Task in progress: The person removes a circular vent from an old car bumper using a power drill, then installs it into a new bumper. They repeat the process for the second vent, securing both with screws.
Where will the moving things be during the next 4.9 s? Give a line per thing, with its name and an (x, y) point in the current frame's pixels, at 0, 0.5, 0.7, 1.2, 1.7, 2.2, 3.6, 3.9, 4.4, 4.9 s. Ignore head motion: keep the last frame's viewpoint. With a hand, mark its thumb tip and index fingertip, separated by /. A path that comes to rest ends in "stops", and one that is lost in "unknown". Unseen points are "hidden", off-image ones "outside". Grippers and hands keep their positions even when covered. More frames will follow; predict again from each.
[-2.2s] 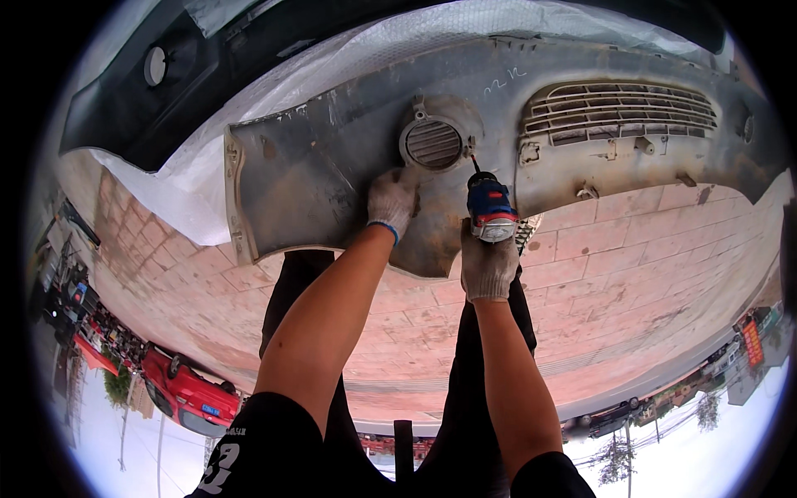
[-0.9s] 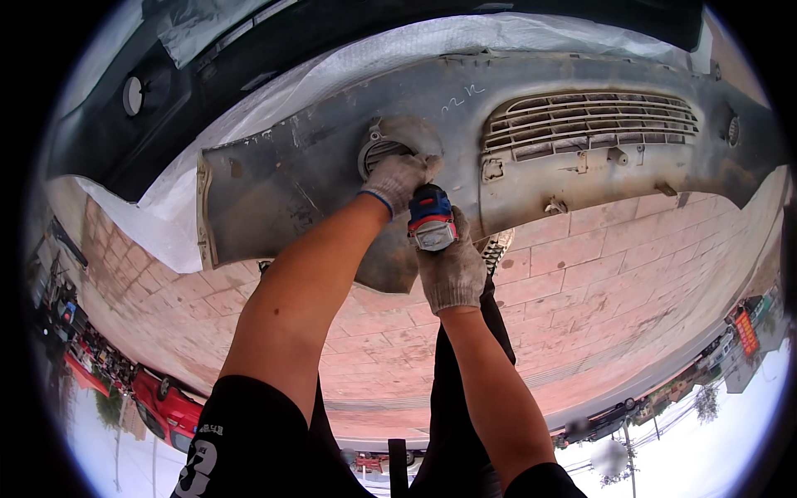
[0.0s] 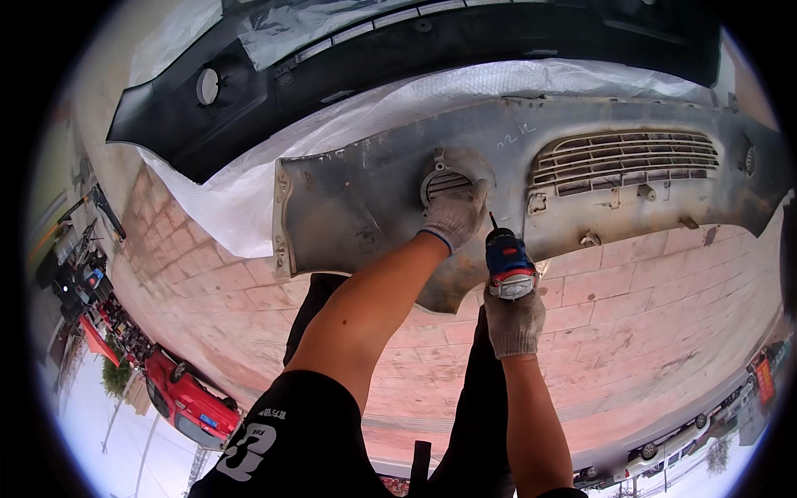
blue cordless drill: (508, 263) (539, 318) (540, 343) (541, 470) (476, 465) (437, 437) (239, 190) (273, 200) (318, 266) (307, 258)
round slatted vent: (446, 187) (455, 193) (446, 232) (269, 464) (219, 427) (178, 418) (136, 184) (166, 181) (179, 182) (181, 184)
left hand: (477, 204)/(471, 190) (434, 180)/(422, 174) (435, 220)/(424, 204) (284, 403)/(288, 385) (224, 412)/(225, 418) (186, 408)/(191, 405) (154, 179)/(153, 168) (178, 175)/(182, 165) (186, 173)/(188, 164) (193, 173)/(195, 166)
right hand: (487, 283)/(518, 262) (513, 326)/(527, 317) (510, 350)/(519, 341) (521, 469)/(535, 459) (451, 474)/(460, 466) (418, 444)/(423, 435) (223, 203)/(234, 196) (256, 211)/(262, 201) (306, 268)/(313, 259) (216, 206)/(228, 188)

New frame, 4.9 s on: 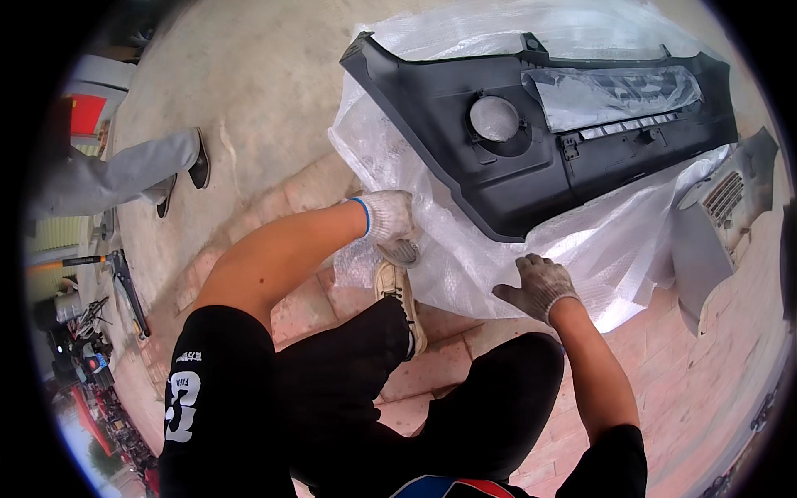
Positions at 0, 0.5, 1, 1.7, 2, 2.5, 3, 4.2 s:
round slatted vent: (398, 250) (362, 278) (433, 249) (496, 183) (506, 147) (491, 133) (494, 129) (498, 120)
left hand: (397, 245)/(399, 234) (365, 261)/(368, 250) (418, 237)/(414, 229) (464, 159)/(441, 159) (488, 124)/(461, 118) (544, 263)/(540, 257) (549, 264)/(553, 250) (540, 183)/(533, 195)
right hand: (503, 286)/(522, 261) (437, 290)/(438, 278) (558, 305)/(560, 301) (584, 242)/(573, 235) (514, 175)/(503, 184) (503, 147)/(510, 150) (508, 143)/(511, 157) (555, 227)/(542, 242)

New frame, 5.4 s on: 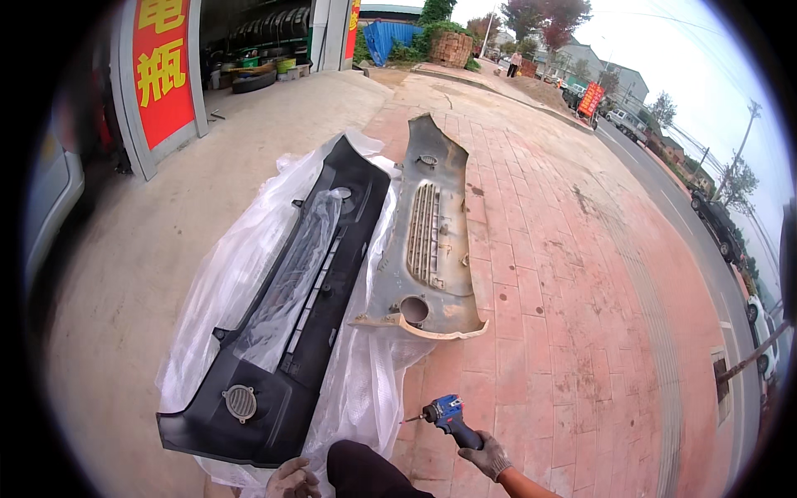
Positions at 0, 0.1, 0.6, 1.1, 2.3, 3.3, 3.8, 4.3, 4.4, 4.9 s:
blue cordless drill: (448, 415) (471, 408) (342, 472) (344, 452) (303, 409) (279, 382) (249, 375) stops
round slatted vent: (240, 401) (240, 401) (240, 401) (240, 401) (240, 401) (256, 395) (257, 395) (260, 389) stops
left hand: (300, 470)/(306, 466) (312, 468)/(316, 465) (247, 456)/(259, 450) (250, 452)/(264, 448) (266, 427)/(275, 423) (275, 399)/(270, 385) (277, 396)/(265, 377) stops
right hand: (460, 454)/(473, 437) (455, 450)/(469, 426) (339, 487)/(338, 466) (351, 453)/(340, 442) (314, 427)/(317, 419) (295, 399)/(298, 390) (274, 378)/(276, 370) (277, 373)/(278, 366) (277, 372)/(279, 365) (275, 373)/(267, 364)

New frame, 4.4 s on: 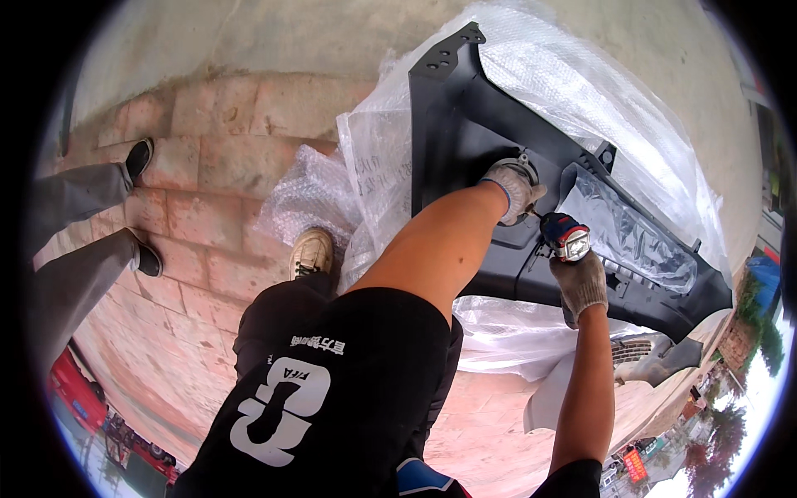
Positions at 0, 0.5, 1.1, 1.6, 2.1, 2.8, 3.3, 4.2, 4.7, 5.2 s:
blue cordless drill: (564, 237) (565, 229) (587, 331) (531, 429) (469, 439) (475, 420) (480, 413) (553, 235) (558, 209) (556, 211)
round slatted vent: (516, 181) (516, 180) (510, 176) (510, 176) (510, 176) (510, 176) (510, 176) (516, 188) (509, 194) (510, 196)
left hand: (506, 213)/(538, 192) (507, 211)/(537, 191) (532, 232)/(543, 214) (559, 439)/(556, 412) (492, 470)/(483, 451) (488, 360)/(480, 355) (529, 334)/(511, 358) (512, 177)/(505, 158) (517, 169)/(517, 158) (518, 170)/(519, 158)
right hand: (557, 258)/(563, 252) (558, 254)/(567, 233) (563, 347)/(569, 318) (497, 430)/(516, 404) (496, 437)/(502, 412) (444, 416)/(458, 408) (447, 408)/(465, 396) (527, 242)/(541, 233) (540, 225)/(554, 214) (543, 228)/(557, 212)

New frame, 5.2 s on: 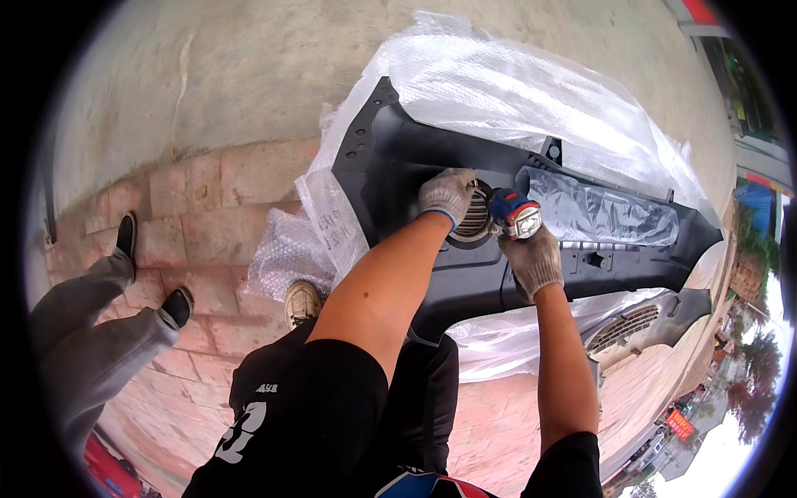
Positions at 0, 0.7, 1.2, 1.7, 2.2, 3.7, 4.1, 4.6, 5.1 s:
blue cordless drill: (513, 214) (535, 237) (525, 242) (532, 245) (525, 232) (507, 182) (501, 181) (503, 177) (561, 270)
left hand: (471, 186)/(470, 174) (478, 194)/(477, 187) (483, 168)/(492, 181) (490, 175)/(497, 190) (486, 192)/(486, 199) (476, 186)/(469, 180) (469, 194)/(458, 190) (472, 198)/(463, 189) (463, 217)/(465, 210)
right hand: (504, 234)/(515, 215) (512, 252)/(519, 242) (499, 258)/(503, 245) (506, 259)/(506, 247) (508, 249)/(513, 238) (505, 208)/(510, 202) (502, 205)/(506, 199) (505, 205)/(512, 195) (536, 289)/(541, 274)

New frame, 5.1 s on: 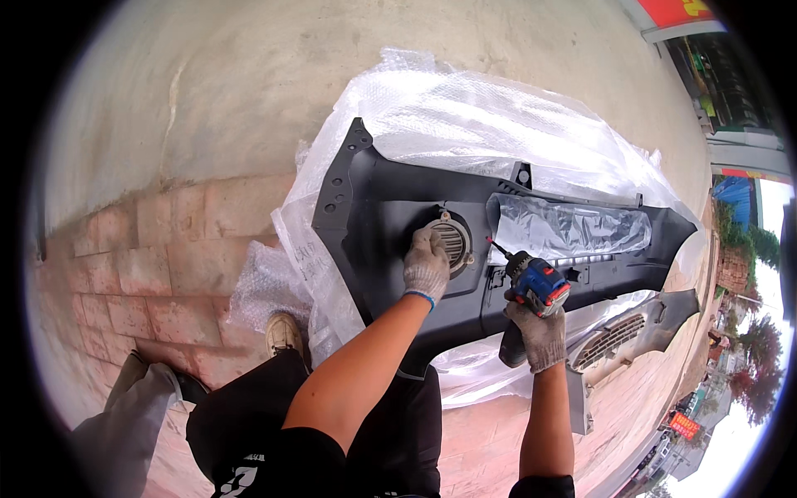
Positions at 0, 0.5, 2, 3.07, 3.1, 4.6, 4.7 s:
blue cordless drill: (534, 286) (501, 372) (464, 304) (455, 264) (452, 263) outside outside
left hand: (438, 245)/(440, 238) (472, 299)/(471, 300) (427, 261)/(436, 262) (475, 306)/(476, 313) (474, 304)/(476, 311) (491, 440)/(489, 429) (469, 466)/(468, 449)
right hand: (511, 306)/(515, 292) (473, 382)/(480, 368) (449, 324)/(462, 308) (457, 287)/(466, 264) (455, 286)/(463, 263) outside outside

